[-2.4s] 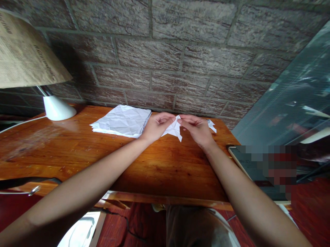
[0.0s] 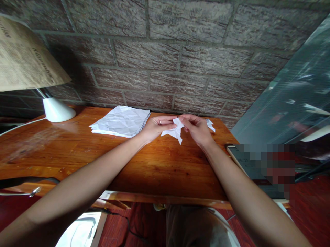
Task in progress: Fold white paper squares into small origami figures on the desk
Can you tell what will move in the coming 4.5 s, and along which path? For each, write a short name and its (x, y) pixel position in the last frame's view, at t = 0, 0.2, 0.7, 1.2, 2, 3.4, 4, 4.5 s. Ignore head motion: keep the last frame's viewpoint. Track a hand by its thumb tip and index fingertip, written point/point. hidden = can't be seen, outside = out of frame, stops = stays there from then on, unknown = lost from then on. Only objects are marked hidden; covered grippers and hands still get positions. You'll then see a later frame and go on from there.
partly folded white origami figure: (175, 130) (175, 130) (175, 129) (175, 129) (174, 126) (175, 123) stops
left hand: (177, 126)/(177, 118) (177, 126)/(177, 118) (178, 126)/(177, 118) (179, 128)/(174, 130) (181, 124)/(171, 129) (176, 124)/(176, 119) stops

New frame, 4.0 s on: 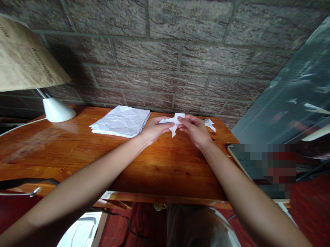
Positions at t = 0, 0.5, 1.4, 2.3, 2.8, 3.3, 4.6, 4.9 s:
left hand: (177, 124)/(176, 120) (177, 122)/(175, 120) (177, 121)/(174, 118) (175, 119)/(173, 116) (176, 119)/(175, 115) (174, 117)/(174, 115) (174, 117)/(171, 118) (176, 120)/(171, 119)

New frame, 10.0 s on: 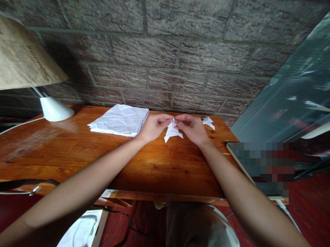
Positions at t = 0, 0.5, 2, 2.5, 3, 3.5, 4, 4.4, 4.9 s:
left hand: (174, 120)/(175, 119) (174, 121)/(174, 119) (172, 121)/(172, 122) (173, 117)/(173, 119) (174, 118)/(174, 119) (176, 116)/(173, 119) (175, 117)/(173, 118) (175, 116)/(174, 118) (173, 116)/(170, 108)

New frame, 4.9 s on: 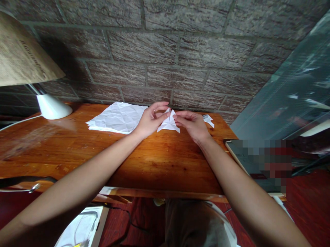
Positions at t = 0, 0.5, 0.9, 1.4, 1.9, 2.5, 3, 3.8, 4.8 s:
partly folded white origami figure: (170, 122) (172, 124) (171, 125) (171, 126) (172, 128) (172, 128) (172, 132) (172, 124) (170, 125)
left hand: (172, 114)/(170, 106) (173, 113)/(171, 114) (173, 115)/(171, 115) (175, 114)/(171, 113) (172, 117)/(171, 114) (172, 116)/(172, 116) (174, 117)/(173, 116) (177, 121)/(176, 116) (177, 120)/(174, 119)
right hand: (173, 116)/(173, 114) (173, 115)/(174, 115) (173, 115)/(174, 116) (172, 116)/(174, 115) (171, 118)/(172, 117) (172, 118)/(171, 116) (170, 118)/(170, 120) (174, 115)/(176, 115) (172, 117)/(172, 117)

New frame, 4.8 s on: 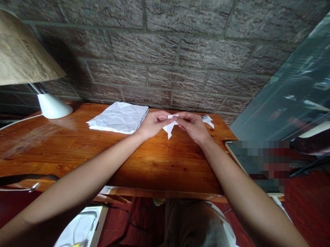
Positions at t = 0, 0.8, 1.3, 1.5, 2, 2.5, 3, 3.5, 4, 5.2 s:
partly folded white origami figure: (170, 125) (167, 112) (166, 111) (166, 111) (169, 113) stops
left hand: (177, 120)/(174, 119) (168, 114)/(161, 104) (169, 113)/(165, 106) (170, 113)/(167, 108) (175, 117)/(170, 110) (175, 116)/(170, 111) (174, 118)/(169, 107) (174, 117)/(169, 106) (175, 119)/(173, 116) (172, 115)/(172, 116)
right hand: (172, 117)/(172, 117) (171, 120)/(173, 109) (170, 120)/(170, 114) (171, 117)/(172, 116) (176, 112)/(177, 114) (173, 115)/(172, 112) (174, 114)/(173, 116) stops

